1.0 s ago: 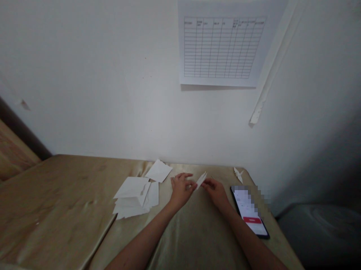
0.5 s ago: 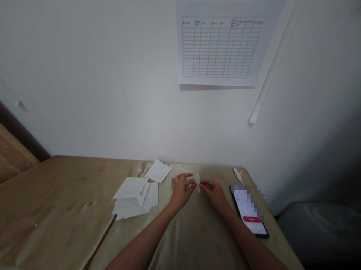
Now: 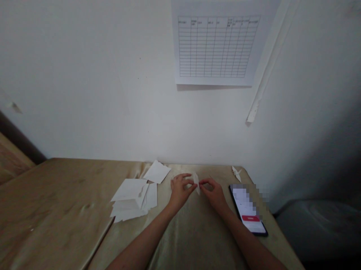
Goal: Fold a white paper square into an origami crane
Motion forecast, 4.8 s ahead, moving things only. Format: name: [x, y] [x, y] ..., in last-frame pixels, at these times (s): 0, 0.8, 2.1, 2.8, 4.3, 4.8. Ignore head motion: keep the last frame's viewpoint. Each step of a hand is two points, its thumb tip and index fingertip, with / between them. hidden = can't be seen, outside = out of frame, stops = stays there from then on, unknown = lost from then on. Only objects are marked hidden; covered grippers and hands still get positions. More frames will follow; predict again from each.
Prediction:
partly folded white paper crane: [197, 183] [198, 187] [197, 192] stops
left hand: [195, 185]/[195, 186] [195, 186]/[195, 187] [196, 196]/[195, 190] [196, 204]/[196, 189] [198, 196]/[197, 184] [198, 197]/[197, 182]
right hand: [201, 185]/[200, 185] [200, 186]/[201, 183] [199, 193]/[197, 189] [201, 200]/[199, 190] [201, 194]/[199, 194] [201, 194]/[199, 194]

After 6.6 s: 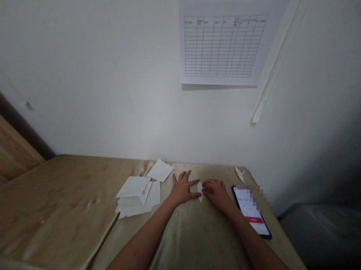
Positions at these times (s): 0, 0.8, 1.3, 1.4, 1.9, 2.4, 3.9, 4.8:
left hand: [201, 197]/[200, 181] [197, 197]/[199, 189] [197, 198]/[199, 189] [198, 197]/[199, 189] [200, 195]/[200, 190] [201, 192]/[200, 191] stops

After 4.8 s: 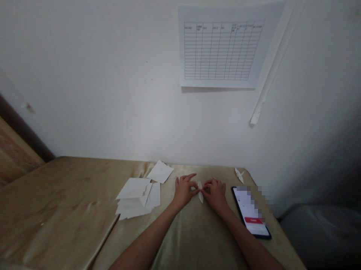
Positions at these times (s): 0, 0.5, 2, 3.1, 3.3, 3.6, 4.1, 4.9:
left hand: [199, 191]/[198, 191] [199, 192]/[198, 190] [199, 192]/[200, 181] [196, 192]/[197, 187] [194, 190]/[196, 187] [195, 188]/[195, 187] [195, 187]/[197, 182] [197, 191]/[197, 188]
right hand: [202, 189]/[203, 191] [202, 191]/[203, 189] [203, 190]/[201, 182] [202, 190]/[201, 189] [202, 190]/[200, 190] [201, 189]/[200, 190] [204, 188]/[203, 190] [203, 193]/[199, 195]

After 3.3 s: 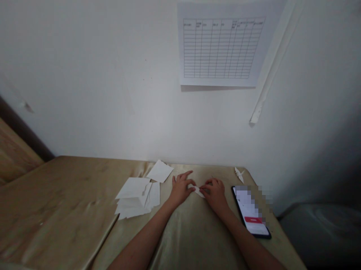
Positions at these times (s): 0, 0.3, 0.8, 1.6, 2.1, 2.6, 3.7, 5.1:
left hand: [194, 189]/[196, 187] [195, 187]/[195, 186] [194, 186]/[196, 181] [197, 191]/[197, 187] [196, 193]/[197, 191] [195, 200]/[198, 191] [197, 195]/[198, 194] [198, 193]/[197, 191]

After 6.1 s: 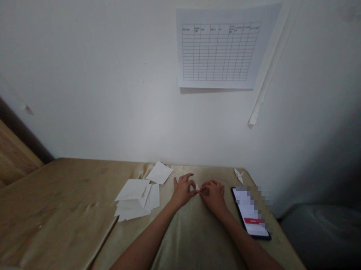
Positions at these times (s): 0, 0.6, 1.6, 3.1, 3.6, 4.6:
left hand: [197, 192]/[195, 189] [197, 193]/[199, 191] [197, 193]/[197, 182] [196, 188]/[197, 185] [196, 187]/[197, 185] [199, 192]/[199, 189]
right hand: [201, 193]/[200, 192] [201, 192]/[200, 192] [202, 193]/[199, 185] [202, 188]/[201, 185] [201, 188]/[200, 188] [201, 188]/[201, 188]

